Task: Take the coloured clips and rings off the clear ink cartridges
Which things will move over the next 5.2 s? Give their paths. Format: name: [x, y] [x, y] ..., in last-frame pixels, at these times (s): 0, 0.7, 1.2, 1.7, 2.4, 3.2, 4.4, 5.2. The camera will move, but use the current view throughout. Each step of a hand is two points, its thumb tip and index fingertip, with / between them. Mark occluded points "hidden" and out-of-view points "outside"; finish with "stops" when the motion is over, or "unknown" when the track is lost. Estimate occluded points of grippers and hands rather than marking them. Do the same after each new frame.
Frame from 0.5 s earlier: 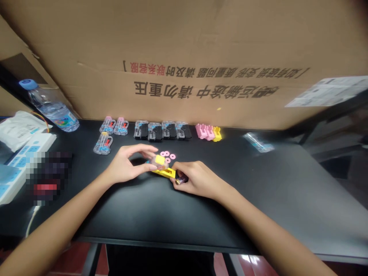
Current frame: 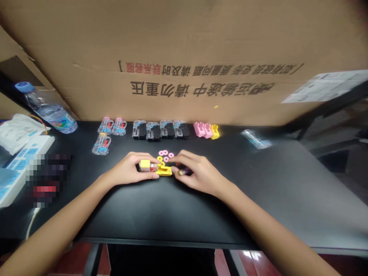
purple screwdriver: [185, 172] [193, 164] [193, 170] [193, 163] [192, 173] [195, 166] [182, 174] [193, 169]
clear cartridge with yellow cap: [147, 166] [149, 166] [150, 166] [149, 166] [148, 165] [148, 164] [129, 141] [149, 147]
yellow clip: [164, 171] [166, 172] [166, 173] [166, 173] [163, 170] [165, 171] [152, 143] [165, 154]
yellow ring: hidden hidden hidden hidden hidden [157, 178] [161, 170] [161, 168]
left hand: [160, 176]/[163, 165] [159, 178]/[163, 160] [159, 178]/[162, 163] [159, 178]/[163, 164] [158, 176]/[162, 162] [157, 179]/[160, 161] [146, 146]/[139, 141] [158, 159]/[155, 146]
right hand: [176, 168]/[168, 164] [173, 162]/[173, 165] [177, 171]/[173, 172] [174, 159]/[168, 168] [173, 172]/[167, 177] [173, 159]/[171, 171] [165, 168]/[165, 178] [180, 157]/[170, 153]

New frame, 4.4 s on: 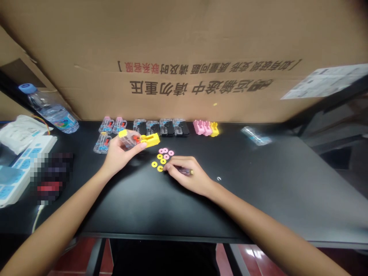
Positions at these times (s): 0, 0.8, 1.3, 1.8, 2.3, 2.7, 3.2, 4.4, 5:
purple screwdriver: [181, 170] [191, 166] [183, 169] [184, 170] [187, 167] [191, 171] [245, 128] [176, 135] [140, 134]
clear cartridge with yellow cap: [129, 140] [149, 145] [158, 154] [158, 153] [160, 158] [157, 157] [145, 144] [123, 152] [121, 148]
yellow clip: [151, 140] [164, 151] [168, 163] [166, 165] [167, 171] [168, 167] [228, 130] [219, 131] [219, 131]
black clip: [142, 130] [142, 130] [142, 130] [142, 130] [142, 130] [142, 130] [142, 130] [142, 130] [152, 144]
left hand: [145, 144]/[139, 139] [157, 156]/[154, 144] [159, 163]/[158, 152] [157, 162]/[159, 154] [158, 165]/[161, 156] [156, 162]/[159, 152] [148, 150]/[144, 136] [121, 147]/[123, 151] [120, 135]/[125, 135]
right hand: [165, 165]/[165, 175] [179, 154]/[169, 151] [166, 165]/[165, 163] [167, 165]/[166, 166] [168, 162]/[167, 165] [172, 161]/[170, 164] [237, 128]/[236, 132] [171, 132]/[170, 129] [141, 132]/[137, 125]

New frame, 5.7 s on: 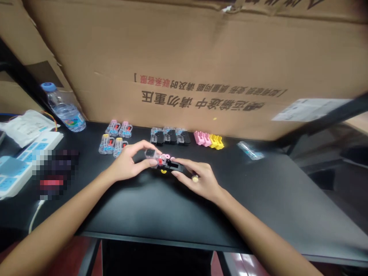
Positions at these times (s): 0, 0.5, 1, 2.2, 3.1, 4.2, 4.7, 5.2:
purple screwdriver: [194, 177] [178, 185] [207, 168] [197, 174] [184, 184] [188, 176] [201, 168] [214, 160]
clear cartridge with black cap: [155, 158] [152, 163] [156, 173] [155, 170] [143, 147] [167, 163] [159, 154] [147, 146]
black clip: [174, 166] [167, 177] [171, 179] [169, 176] [160, 150] [170, 175] [182, 159] [196, 156]
black ring: hidden hidden hidden hidden [161, 180] hidden [162, 173] [162, 173]
left hand: [158, 161]/[158, 154] [153, 162]/[155, 156] [161, 179]/[160, 171] [165, 182]/[167, 171] [157, 152]/[148, 144] [165, 172]/[166, 162] [158, 160]/[156, 154] [149, 150]/[148, 130]
right hand: [175, 171]/[171, 159] [168, 185]/[162, 169] [196, 158]/[181, 155] [180, 165]/[178, 179] [167, 177]/[168, 189] [175, 169]/[176, 171] [191, 159]/[193, 163] unknown

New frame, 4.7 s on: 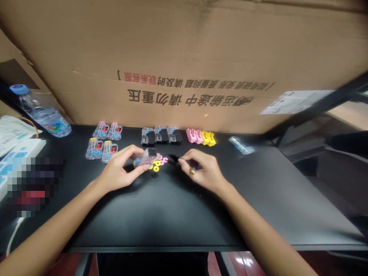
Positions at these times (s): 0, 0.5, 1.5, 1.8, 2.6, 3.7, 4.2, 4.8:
purple screwdriver: [193, 169] [205, 159] [223, 144] [228, 140] [160, 149] [151, 138] [172, 165] [175, 178]
clear cartridge with black cap: [147, 158] [136, 149] [130, 151] [130, 145] [136, 155] [122, 133] stops
black clip: [174, 160] [187, 155] [209, 148] stops
clear cartridge with black cap: [147, 134] [147, 134] [147, 134] [147, 134] [147, 134] [140, 130] [135, 146] [140, 173]
black clip: [151, 139] [151, 139] [151, 139] [151, 139] [151, 139] hidden [153, 149] [157, 182]
left hand: [148, 164]/[145, 157] [138, 153]/[137, 132] [129, 146]/[131, 136] [128, 145]/[130, 137] [134, 153]/[137, 150] [132, 152]/[131, 138] [142, 159]/[137, 139] [150, 186]/[146, 176]

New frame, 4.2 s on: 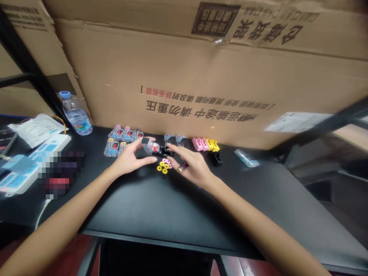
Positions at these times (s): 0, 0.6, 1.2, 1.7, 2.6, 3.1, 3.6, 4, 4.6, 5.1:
purple screwdriver: [182, 166] [184, 180] [188, 165] [191, 168] [193, 167] [185, 172] [181, 176] [184, 173] [186, 178] [217, 160]
clear cartridge with black cap: [151, 146] [152, 172] [157, 176] [157, 174] [157, 173] [156, 165] [162, 161] [164, 164] [162, 165] [150, 155]
black clip: [166, 151] [167, 181] [173, 181] [172, 181] [172, 180] [171, 170] [170, 169] [171, 172] [173, 171] [207, 161]
left hand: [156, 158]/[152, 141] [160, 185]/[157, 175] [167, 187]/[168, 177] [166, 186]/[167, 175] [165, 185]/[169, 168] [166, 176]/[162, 165] [165, 171]/[161, 166] [167, 173]/[164, 168] [165, 170]/[168, 165] [152, 158]/[153, 142]
right hand: [170, 158]/[165, 144] [173, 175]/[166, 174] [186, 157]/[180, 166] [177, 168]/[179, 171] [179, 163]/[173, 172] [179, 169]/[172, 165] [175, 174]/[168, 172] [174, 171]/[173, 168] [176, 170]/[176, 175] [213, 160]/[215, 165]

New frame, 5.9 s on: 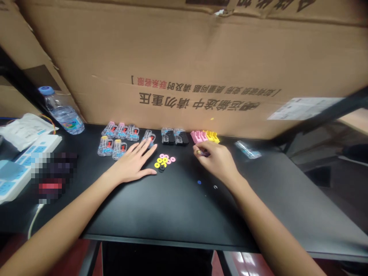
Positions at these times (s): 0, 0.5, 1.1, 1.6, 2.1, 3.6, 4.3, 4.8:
purple screwdriver: [201, 152] [173, 145] [173, 142] [181, 179] [177, 183] [193, 175] [192, 171] [193, 176]
clear cartridge with black clip: [168, 136] [168, 136] [167, 134] [159, 163] [139, 147] [160, 174] [160, 175] [158, 171]
left hand: [157, 171]/[157, 145] [152, 159]/[149, 138] [144, 151]/[145, 134] [159, 165]/[165, 156] [132, 136]/[136, 136] [165, 188]/[167, 175] [165, 188]/[169, 174] [163, 184]/[166, 170]
right hand: [199, 150]/[195, 152] [172, 144]/[169, 134] [173, 135]/[171, 128] [167, 169]/[161, 158] [167, 177]/[159, 173] [177, 177]/[170, 179] [173, 171]/[171, 177] [175, 176]/[170, 179]

